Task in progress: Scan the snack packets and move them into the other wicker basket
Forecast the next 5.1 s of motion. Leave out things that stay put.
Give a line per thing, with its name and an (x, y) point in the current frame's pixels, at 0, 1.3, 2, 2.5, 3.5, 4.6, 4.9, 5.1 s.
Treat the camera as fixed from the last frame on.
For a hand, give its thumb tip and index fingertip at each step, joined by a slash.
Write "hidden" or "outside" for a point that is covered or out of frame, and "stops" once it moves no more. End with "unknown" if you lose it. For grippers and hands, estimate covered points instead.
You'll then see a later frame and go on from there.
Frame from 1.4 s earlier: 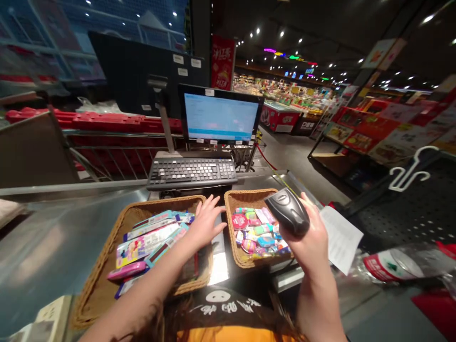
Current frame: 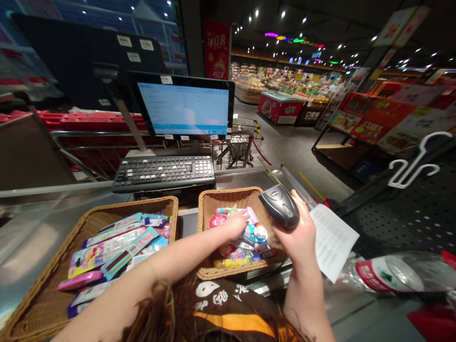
black handheld barcode scanner: (279, 206) (182, 202) (151, 223) (144, 228) (180, 232) (285, 214) (284, 208) (285, 207)
small bright blue candy pack: (251, 217) (151, 169) (126, 181) (131, 214) hidden (159, 218) stops
left hand: (241, 231)/(245, 232) (141, 173)/(146, 171) (112, 186)/(117, 184) (119, 221)/(121, 220) (162, 226)/(170, 219) (240, 236)/(244, 225) (238, 234)/(242, 227) (234, 231)/(238, 226)
right hand: (273, 217)/(282, 197) (186, 217)/(177, 194) (159, 239)/(147, 219) (148, 245)/(139, 225) (184, 252)/(179, 231) (273, 223)/(291, 202) (273, 217)/(290, 198) (274, 217)/(289, 197)

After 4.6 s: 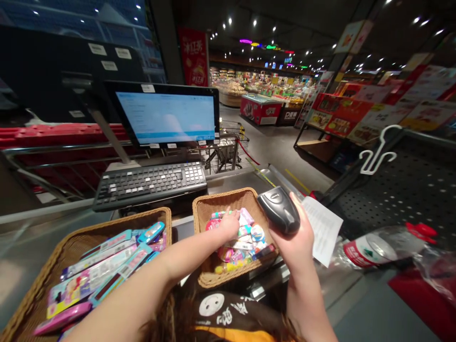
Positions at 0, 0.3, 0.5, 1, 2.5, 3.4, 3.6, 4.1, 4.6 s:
black handheld barcode scanner: (279, 210) (278, 205) (278, 204) (262, 200) (171, 232) (110, 266) (102, 271) (108, 276) (176, 241)
green and pink candy stick pack: (222, 216) (225, 215) (224, 216) (232, 207) (145, 184) (80, 246) (78, 264) (86, 262) (86, 262)
left hand: (238, 238)/(240, 226) (235, 237)/(239, 229) (232, 234)/(235, 229) (221, 212)/(223, 204) (123, 195)/(124, 187) (56, 263)/(60, 255) (58, 280)/(60, 273) (81, 276)/(79, 267) (160, 240)/(159, 227)
right hand: (269, 220)/(283, 199) (268, 215)/(282, 195) (270, 215)/(281, 194) (259, 213)/(265, 192) (176, 248)/(165, 225) (118, 285)/(104, 260) (107, 293)/(97, 266) (116, 294)/(103, 270) (181, 260)/(174, 237)

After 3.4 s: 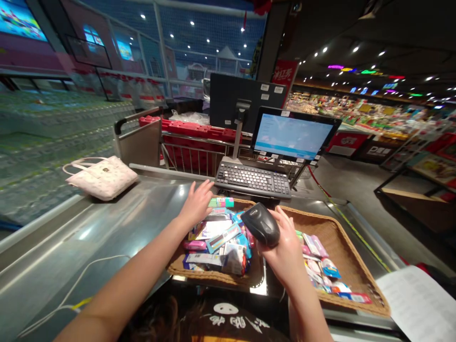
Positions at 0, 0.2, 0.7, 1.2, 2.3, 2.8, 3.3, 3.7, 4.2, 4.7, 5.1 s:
black handheld barcode scanner: (261, 224) (255, 225) (255, 230) (299, 230) (357, 230) (363, 232) (361, 233) (364, 236) (377, 230) (324, 216) (299, 215)
green and pink candy stick pack: (222, 202) (215, 213) (210, 215) stops
round pink-red candy container: (284, 237) (284, 237) (284, 237) (284, 237) (284, 237) (288, 248) (293, 261) (317, 241) (312, 196) (278, 176) (260, 172)
left hand: (209, 206)/(212, 203) (203, 217)/(205, 213) (208, 221)/(208, 215) (264, 224)/(263, 214) (290, 245)/(297, 240) unknown
right hand: (263, 239)/(260, 218) (256, 240)/(254, 220) (258, 245)/(253, 224) (302, 247)/(299, 227) (354, 241)/(362, 225) (358, 242)/(367, 227) (357, 244)/(364, 228) (358, 246)/(368, 230) (364, 237)/(387, 219) (319, 226)/(321, 208) (299, 228)/(298, 209)

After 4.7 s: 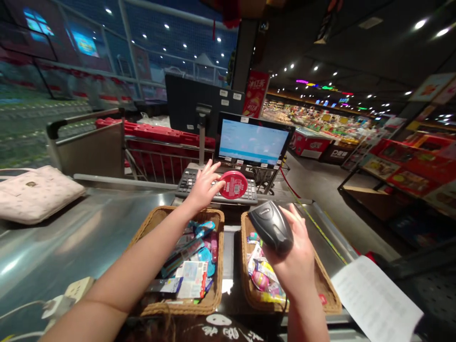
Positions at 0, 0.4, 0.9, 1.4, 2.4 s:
black handheld barcode scanner: (271, 227) (247, 228) (229, 235) (221, 238) (259, 243)
round pink-red candy container: (233, 185) (214, 182) (201, 184) (188, 204) (193, 282)
left hand: (224, 182)/(222, 186) (204, 180)/(203, 183) (189, 182)/(190, 185) (177, 201)/(177, 203) (205, 255)/(207, 254)
right hand: (266, 239)/(268, 219) (247, 244)/(245, 222) (227, 247)/(228, 226) (218, 254)/(220, 232) (256, 259)/(260, 238)

